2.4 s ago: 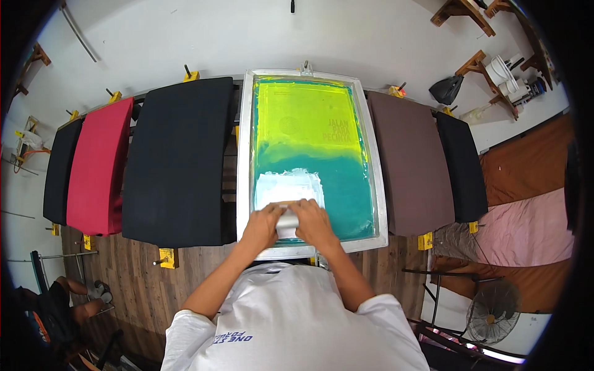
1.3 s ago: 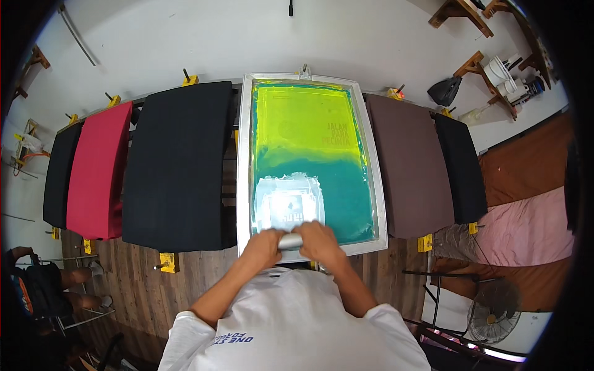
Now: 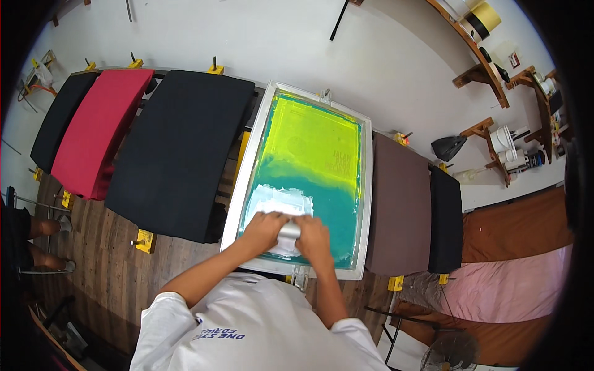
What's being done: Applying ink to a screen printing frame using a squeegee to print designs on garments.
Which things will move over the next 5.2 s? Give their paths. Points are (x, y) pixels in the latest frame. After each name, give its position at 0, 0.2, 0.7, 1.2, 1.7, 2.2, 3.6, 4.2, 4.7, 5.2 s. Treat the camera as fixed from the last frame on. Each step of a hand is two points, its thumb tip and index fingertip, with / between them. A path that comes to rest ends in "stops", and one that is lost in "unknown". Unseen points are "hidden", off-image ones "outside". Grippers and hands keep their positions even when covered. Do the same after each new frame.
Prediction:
aluminum squeegee with yellow blade: (290, 229) (294, 232) (278, 225) (280, 230) (280, 238) (281, 244) (278, 241) (276, 249) (274, 260) (275, 261)
left hand: (274, 233)/(286, 220) (281, 230)/(290, 224) (263, 228)/(275, 218) (264, 232)/(279, 221) (264, 239)/(278, 228) (265, 252)/(279, 234) (260, 250)/(277, 232) (259, 259)/(275, 239) (254, 269)/(272, 249) (256, 265)/(273, 247)
right hand: (302, 236)/(295, 221) (302, 240)/(300, 223) (291, 234)/(286, 217) (294, 237)/(289, 222) (292, 245)/(285, 228) (292, 255)/(287, 237) (289, 258)/(284, 234) (285, 263)/(281, 242) (286, 270)/(279, 251) (288, 268)/(280, 249)

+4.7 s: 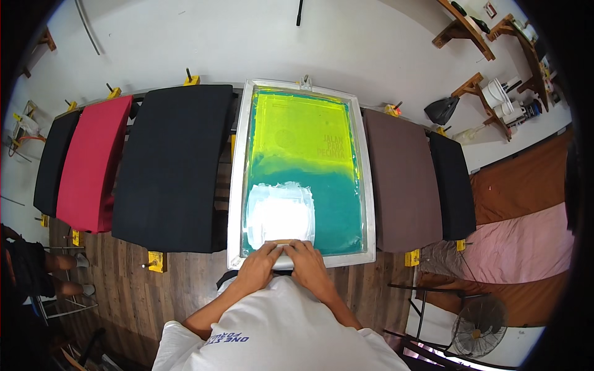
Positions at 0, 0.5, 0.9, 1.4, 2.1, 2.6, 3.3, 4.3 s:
aluminum squeegee with yellow blade: (283, 257) (283, 258) (282, 202) (285, 258) (290, 251) (289, 244) (290, 202) (290, 244)
left hand: (265, 269)/(279, 246) (266, 266)/(279, 244) (265, 204)/(278, 196) (270, 261)/(280, 250) (275, 259)/(283, 249) (274, 249)/(282, 236) (273, 210)/(279, 201) (273, 247)/(279, 240)
right hand: (296, 264)/(286, 247) (297, 262)/(287, 245) (294, 208)/(288, 199) (297, 257)/(288, 243) (302, 256)/(291, 242) (302, 250)/(291, 235) (300, 208)/(291, 198) (302, 251)/(292, 238)

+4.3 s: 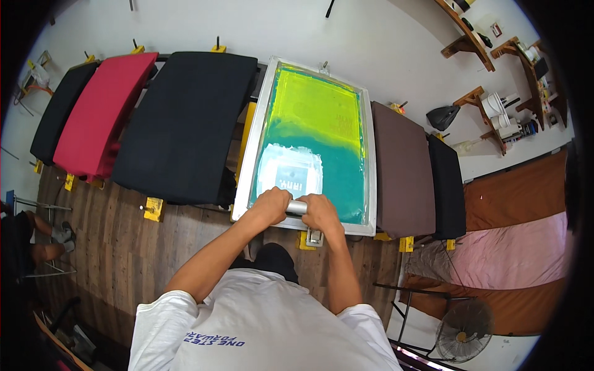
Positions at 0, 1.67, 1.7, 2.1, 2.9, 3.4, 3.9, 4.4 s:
aluminum squeegee with yellow blade: (296, 207) (272, 173) (271, 175) (271, 203) (280, 182) (284, 187) (292, 200) (294, 186)
left hand: (279, 207)/(285, 202) (253, 176)/(268, 169) (252, 178)/(267, 171) (252, 210)/(261, 199) (266, 188)/(287, 171) (269, 191)/(278, 176) (281, 207)/(290, 188) (278, 190)/(291, 174)
right hand: (307, 214)/(298, 201) (287, 183)/(280, 172) (287, 185)/(279, 174) (287, 207)/(276, 197) (295, 186)/(295, 176) (295, 194)/(287, 176) (303, 216)/(295, 190) (306, 195)/(297, 176)

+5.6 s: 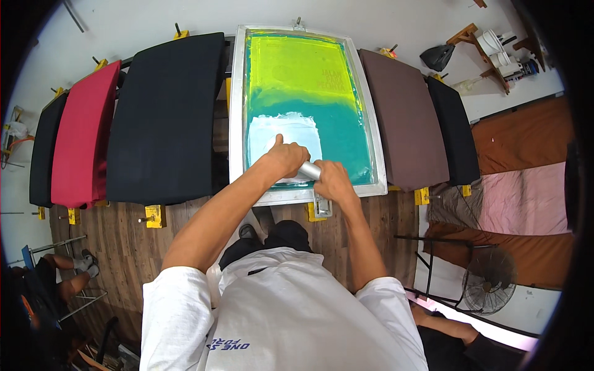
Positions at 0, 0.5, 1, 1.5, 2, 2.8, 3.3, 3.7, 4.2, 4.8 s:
aluminum squeegee with yellow blade: (309, 171) (304, 160) (298, 160) (306, 175) (294, 145) (300, 158) (278, 131) (290, 145) (290, 182) (291, 191)
left hand: (290, 166)/(300, 164) (281, 160)/(289, 152) (286, 162)/(291, 149) (295, 181)/(301, 164) (282, 145)/(296, 135) (281, 167)/(296, 147) (263, 139)/(271, 127) (274, 154)/(284, 139) (276, 192)/(286, 172) (275, 204)/(286, 181)
right hand: (320, 182)/(314, 171) (315, 169)/(307, 154) (308, 169)/(298, 149) (319, 186)/(308, 167) (312, 153)/(305, 137) (313, 162)/(303, 150) (295, 141)/(286, 131) (308, 151)/(295, 142) (307, 186)/(292, 172) (307, 197)/(294, 179)

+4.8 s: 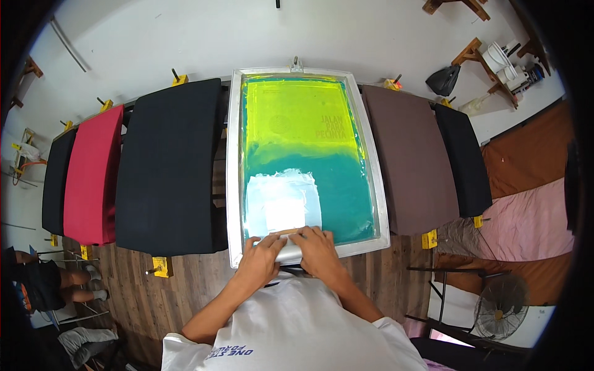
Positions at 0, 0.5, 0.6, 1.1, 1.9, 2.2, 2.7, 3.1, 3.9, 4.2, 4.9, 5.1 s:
aluminum squeegee with yellow blade: (289, 249) (288, 230) (287, 243) (289, 240) (292, 224) (292, 243) (287, 216) (290, 249) (289, 245) (285, 207) (292, 212) (290, 243)
left hand: (273, 261)/(283, 240) (269, 244)/(284, 222) (268, 252)/(281, 230) (272, 256)/(284, 232) (275, 234)/(286, 217) (273, 256)/(284, 233) (270, 231)/(280, 207) (272, 264)/(286, 240) (272, 256)/(284, 234) (269, 212)/(277, 198) (278, 216)/(286, 203) (278, 256)/(286, 236)
right hand: (306, 254)/(292, 236) (304, 241)/(293, 223) (302, 246)/(291, 230) (305, 245)/(293, 231) (308, 232)/(298, 214) (311, 248)/(296, 230) (305, 222)/(293, 206) (309, 255)/(295, 238) (305, 250)/(293, 237) (301, 207)/(289, 193) (307, 216)/(296, 199) (307, 253)/(294, 232)

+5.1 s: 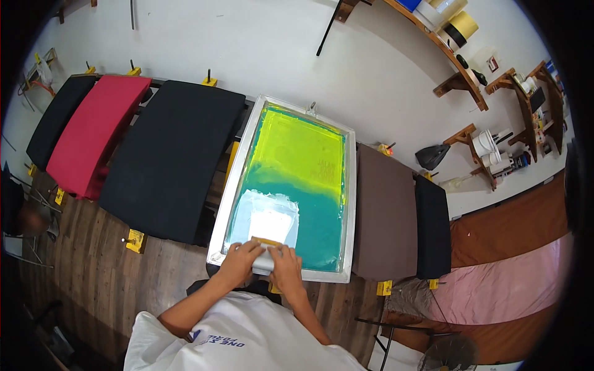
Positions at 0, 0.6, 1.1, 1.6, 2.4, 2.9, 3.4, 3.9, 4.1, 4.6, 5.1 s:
aluminum squeegee with yellow blade: (264, 258) (262, 248) (265, 225) (262, 245) (270, 227) (270, 255) (267, 264) (268, 256) (270, 261) (266, 262) (274, 220)
left hand: (249, 266)/(263, 250) (245, 258)/(262, 239) (250, 229)/(266, 216) (246, 251)/(264, 237) (255, 230)/(265, 219) (253, 260)/(268, 245) (251, 269)/(264, 253) (255, 260)/(270, 244) (255, 263)/(269, 248) (248, 271)/(265, 253) (260, 221)/(273, 213)
right hand: (275, 271)/(269, 248) (274, 256)/(268, 241) (278, 234)/(272, 221) (276, 254)/(270, 241) (284, 238)/(276, 219) (284, 265)/(275, 244) (281, 273)/(271, 252) (282, 270)/(276, 245) (285, 270)/(275, 249) (278, 272)/(272, 252) (283, 226)/(279, 216)

